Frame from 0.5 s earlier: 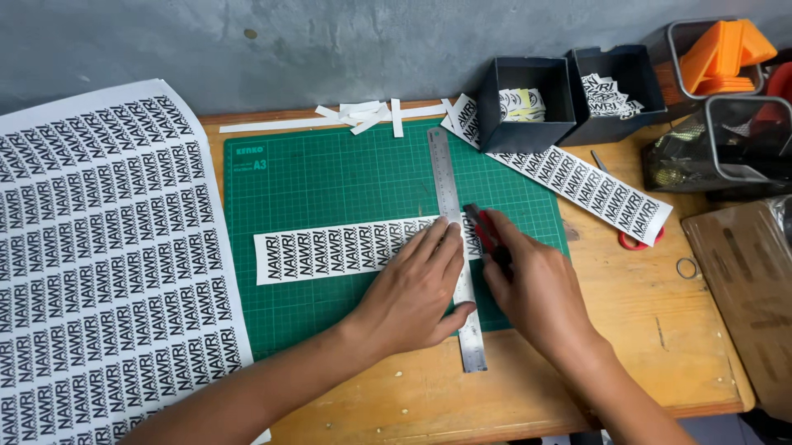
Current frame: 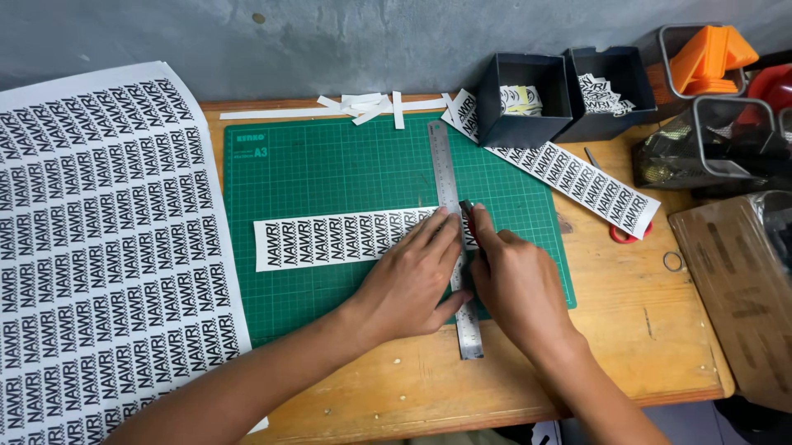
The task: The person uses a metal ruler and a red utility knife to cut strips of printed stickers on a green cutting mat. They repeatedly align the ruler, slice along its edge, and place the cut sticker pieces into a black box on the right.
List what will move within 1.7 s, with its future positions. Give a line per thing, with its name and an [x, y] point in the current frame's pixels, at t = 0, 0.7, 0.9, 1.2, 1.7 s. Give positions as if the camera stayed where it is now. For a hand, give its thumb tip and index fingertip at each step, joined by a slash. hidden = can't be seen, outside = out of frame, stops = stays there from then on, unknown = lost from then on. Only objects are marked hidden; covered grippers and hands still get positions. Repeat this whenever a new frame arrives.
red utility knife: [474, 227] [476, 270] [477, 279] [514, 294] [501, 278]
single NAWRI sticker: [469, 231] [469, 231] [485, 235] [486, 233] [495, 225]
left hand: [468, 301]/[457, 236] [471, 292]/[463, 230] [471, 293]/[462, 231] [476, 295]/[467, 232] [475, 294]/[484, 231]
right hand: [484, 258]/[478, 211] [488, 309]/[483, 254] [489, 320]/[484, 263] [514, 321]/[510, 266] [503, 297]/[488, 235]

